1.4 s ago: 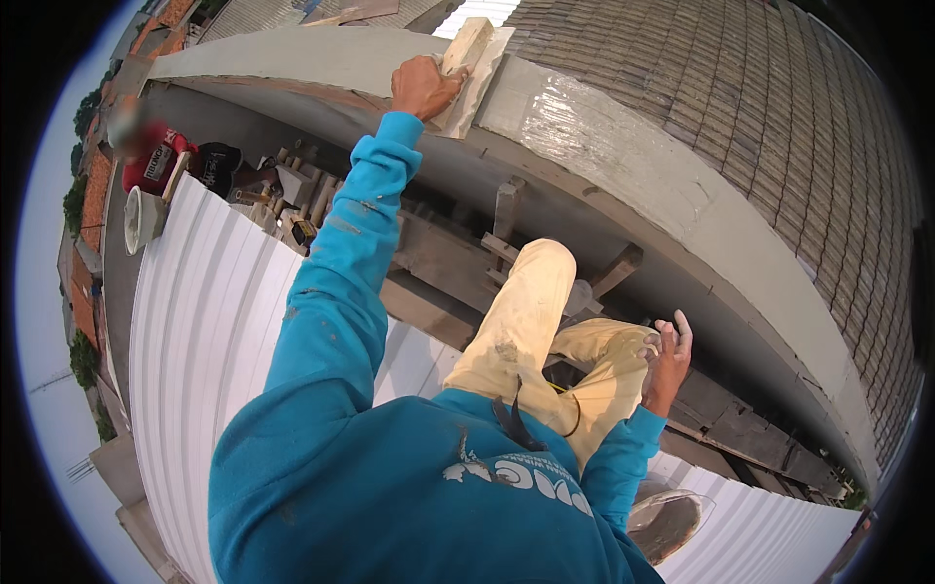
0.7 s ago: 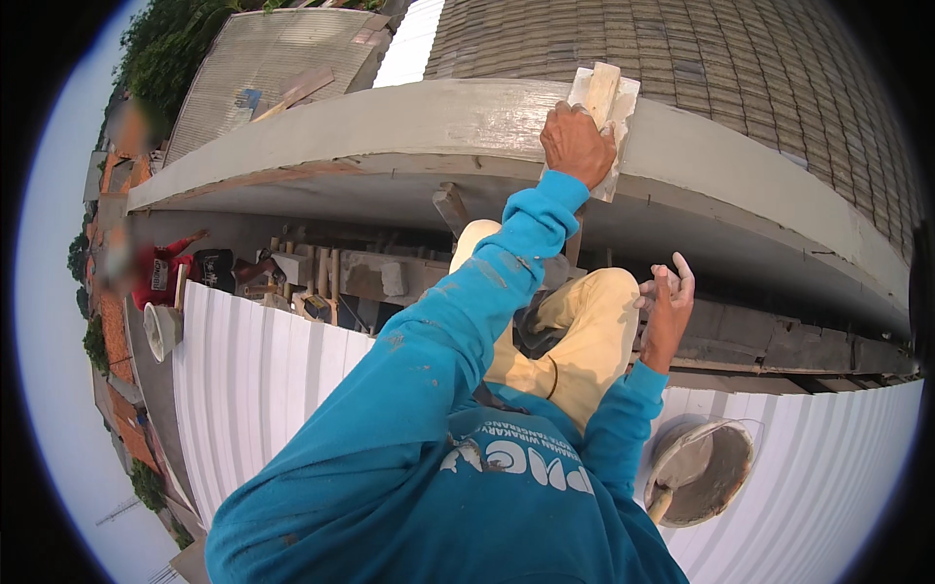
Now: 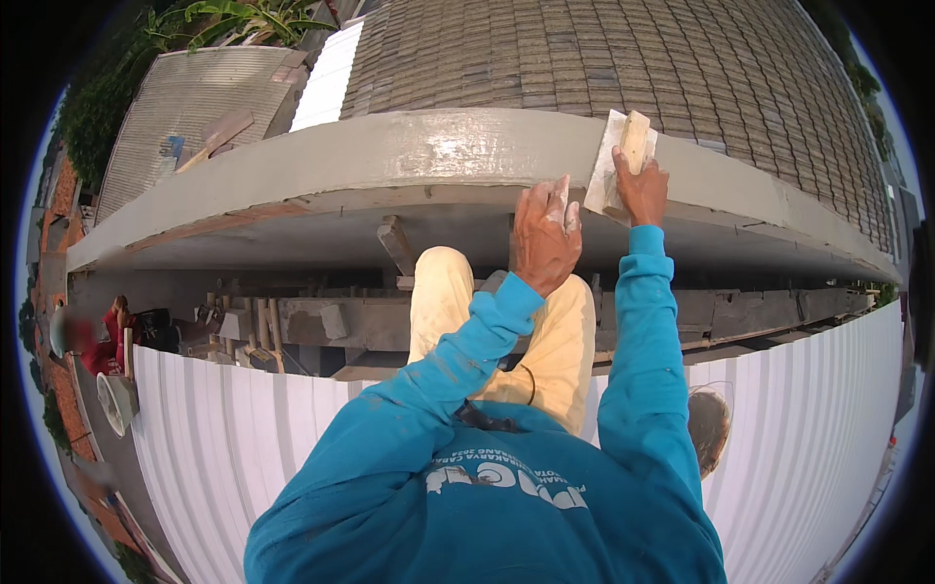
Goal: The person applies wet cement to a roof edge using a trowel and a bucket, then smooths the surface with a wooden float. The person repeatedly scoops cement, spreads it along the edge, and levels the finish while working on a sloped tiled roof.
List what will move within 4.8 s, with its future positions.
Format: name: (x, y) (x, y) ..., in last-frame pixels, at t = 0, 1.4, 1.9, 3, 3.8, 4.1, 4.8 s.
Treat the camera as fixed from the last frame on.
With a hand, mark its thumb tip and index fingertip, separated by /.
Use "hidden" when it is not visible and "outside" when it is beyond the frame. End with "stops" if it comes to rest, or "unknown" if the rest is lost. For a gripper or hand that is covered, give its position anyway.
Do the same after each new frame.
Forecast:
plastering float with wooden handle: (624, 164) (773, 198) (788, 209) (449, 141) (241, 106) (236, 93) (173, 193)
left hand: (571, 207)/(566, 177) (354, 347)/(345, 337) (354, 379)/(344, 371) (346, 382)/(322, 376) (255, 413)/(243, 425) (242, 410)/(223, 423) unknown
right hand: (617, 153)/(648, 161) (772, 207)/(785, 198) (790, 215)/(801, 208) (445, 144)/(469, 117) (231, 110)/(242, 95) (227, 101)/(234, 89) (176, 181)/(164, 196)

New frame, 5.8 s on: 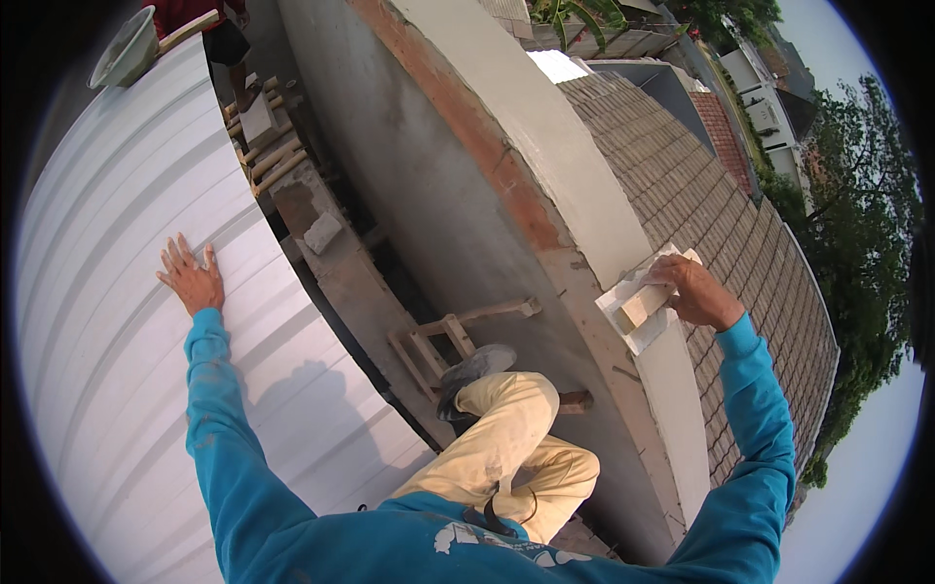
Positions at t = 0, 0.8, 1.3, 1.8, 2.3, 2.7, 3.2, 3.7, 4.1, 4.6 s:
plastering float with wooden handle: (647, 298) (641, 280) (517, 82) (473, 13) (569, 162) (651, 312) (693, 447) (662, 334) (691, 409) (645, 322)
left hand: (205, 247)/(179, 233) (205, 250)/(180, 234) (203, 255)/(180, 237) (204, 253)/(181, 233) (202, 251)/(179, 234) (200, 244)/(176, 230) (216, 246)/(198, 227) (318, 320)/(298, 289) (284, 353)/(265, 320) (383, 357)/(373, 311)
right hand: (677, 298)/(645, 281) (656, 293)/(638, 275) (540, 86)/(517, 60) outside (600, 152)/(564, 131) (677, 315)/(644, 297) (702, 451)/(687, 437) (673, 348)/(657, 327) (700, 422)/(688, 407) (648, 324)/(631, 304)

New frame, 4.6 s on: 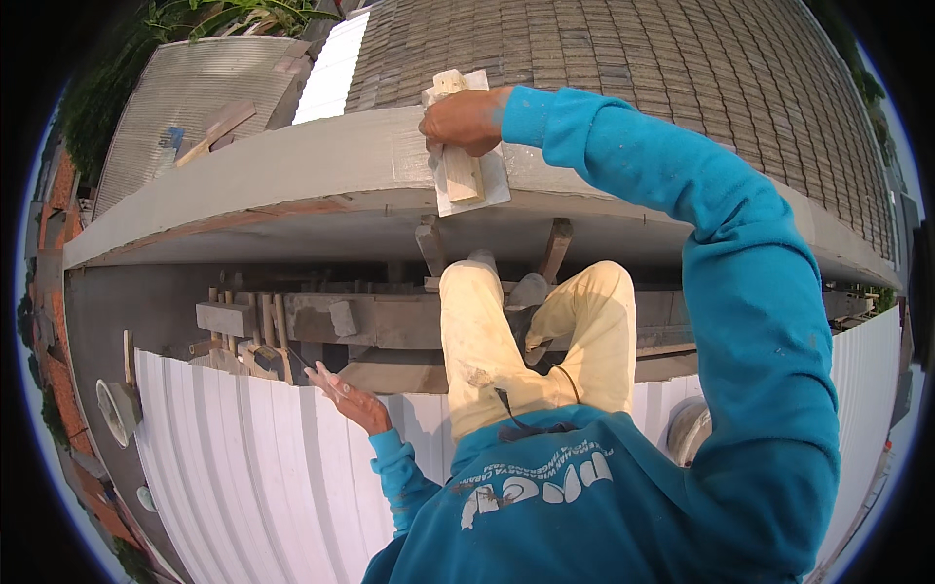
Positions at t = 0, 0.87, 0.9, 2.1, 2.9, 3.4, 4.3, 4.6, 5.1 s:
plastering float with wooden handle: (463, 142) (752, 195) (760, 197) (685, 163) (799, 211) (806, 223) (675, 169) (565, 150) (303, 162)
left hand: (334, 383)/(319, 362) (343, 361)/(324, 341) (340, 362)/(322, 342) (367, 280)/(355, 259) (449, 236)/(434, 215) (459, 246)/(456, 230) (512, 273)/(482, 234) (533, 293)/(514, 254) (530, 285)/(518, 248)
right hand: (466, 140)/(434, 150) (759, 194)/(738, 184) (768, 197)/(748, 186) (680, 168)/(695, 147) (801, 216)/(808, 205) (810, 224)/(817, 211) (677, 168)/(692, 148) (561, 146)/(581, 117) (305, 161)/(328, 128)

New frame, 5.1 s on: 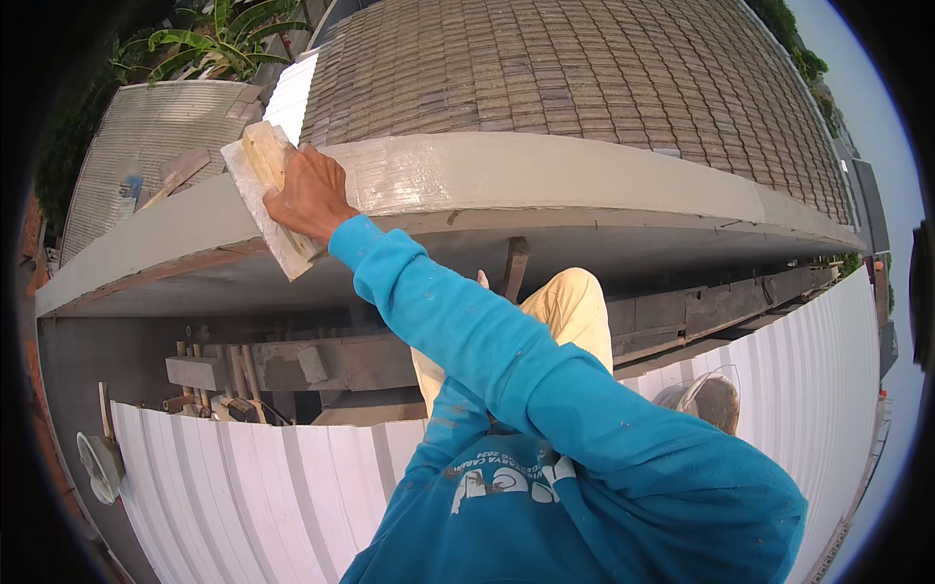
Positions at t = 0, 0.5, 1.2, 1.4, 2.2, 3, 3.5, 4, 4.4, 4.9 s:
plastering float with wooden handle: (273, 196) (669, 212) (705, 258) (712, 248) (709, 229) (699, 231) (677, 230) (720, 231) (774, 238) (779, 205)
left hand: (495, 304)/(480, 271) (491, 301)/(478, 271) (460, 303)/(444, 276) (455, 306)/(441, 279) (453, 308)/(440, 281) (464, 306)/(451, 282) (469, 305)/(456, 279) (476, 286)/(457, 262) (524, 248)/(509, 226) (531, 247)/(508, 230)
right hand: (276, 194)/(295, 162) (687, 227)/(683, 209) (715, 270)/(714, 256) (723, 259)/(722, 248) (720, 240)/(718, 228) (709, 241)/(709, 226) (691, 242)/(689, 224) (734, 246)/(732, 227) (781, 246)/(780, 237) (776, 207)/(784, 204)

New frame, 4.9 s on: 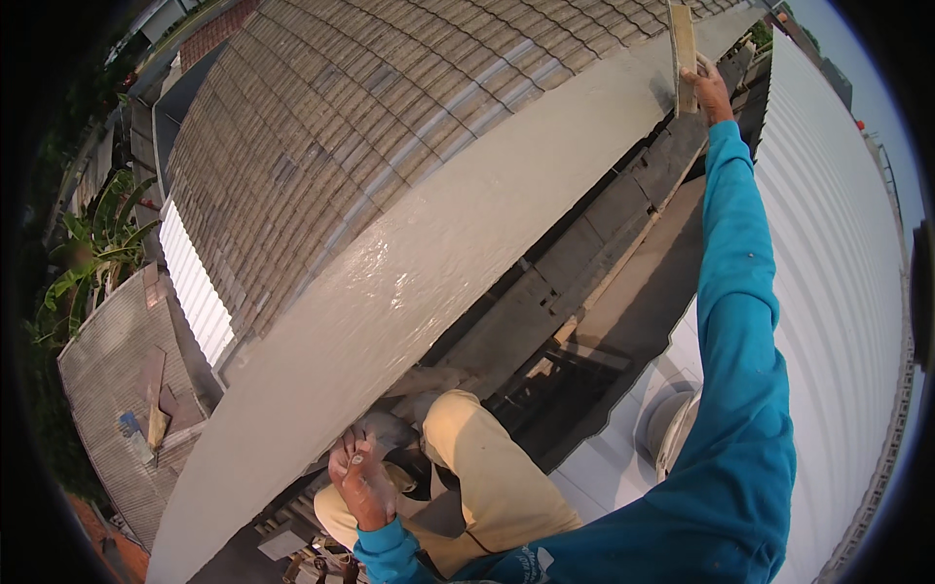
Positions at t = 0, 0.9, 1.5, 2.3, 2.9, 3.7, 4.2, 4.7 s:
plastering float with wooden handle: (682, 58) (714, 109) (673, 79) (571, 118) (642, 86) (661, 81) (531, 147) (309, 350)
left hand: (361, 450)/(340, 420) (362, 458)/(348, 426) (359, 465)/(345, 430) (363, 456)/(344, 413) (357, 465)/(343, 425) (357, 466)/(349, 444) (374, 459)/(350, 411) (371, 524)/(331, 478)
right hand: (682, 65)/(688, 52) (712, 118)/(717, 104) (684, 82)/(680, 71) (592, 133)/(588, 96) (658, 97)/(662, 69) (674, 88)/(669, 68) (551, 159)/(555, 116) (327, 364)/(313, 310)

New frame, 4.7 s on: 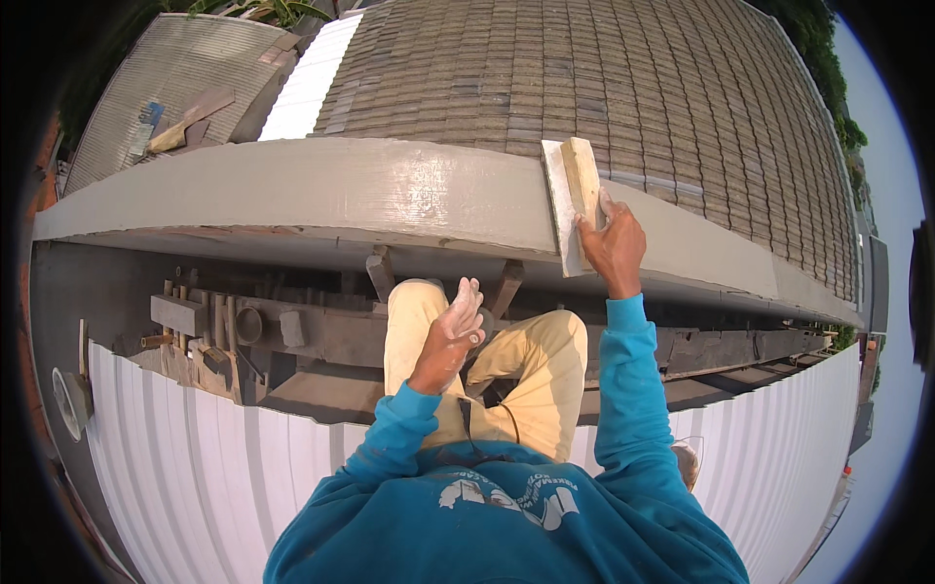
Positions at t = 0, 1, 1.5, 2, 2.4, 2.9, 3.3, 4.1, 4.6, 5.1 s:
plastering float with wooden handle: (574, 204) (336, 165) (515, 177) (263, 193) (389, 162) (666, 212) (684, 200) (365, 249) (186, 239) (230, 168)
left hand: (486, 336)/(467, 281) (366, 363)/(340, 322) (311, 378)/(278, 359) (315, 397)/(286, 379) (310, 391)/(281, 372) (332, 364)/(301, 337) (367, 321)/(333, 289) (327, 276)/(356, 245) (171, 256)/(180, 235) (228, 172)/(212, 180)
right hand: (581, 221)/(604, 193) (339, 185)/(380, 128) (511, 194)/(552, 162) (263, 207)/(278, 154) (377, 178)/(381, 136) (657, 218)/(674, 188) (695, 198)/(704, 188) (420, 258)/(377, 249) (429, 324)/(401, 313) (483, 329)/(463, 313)

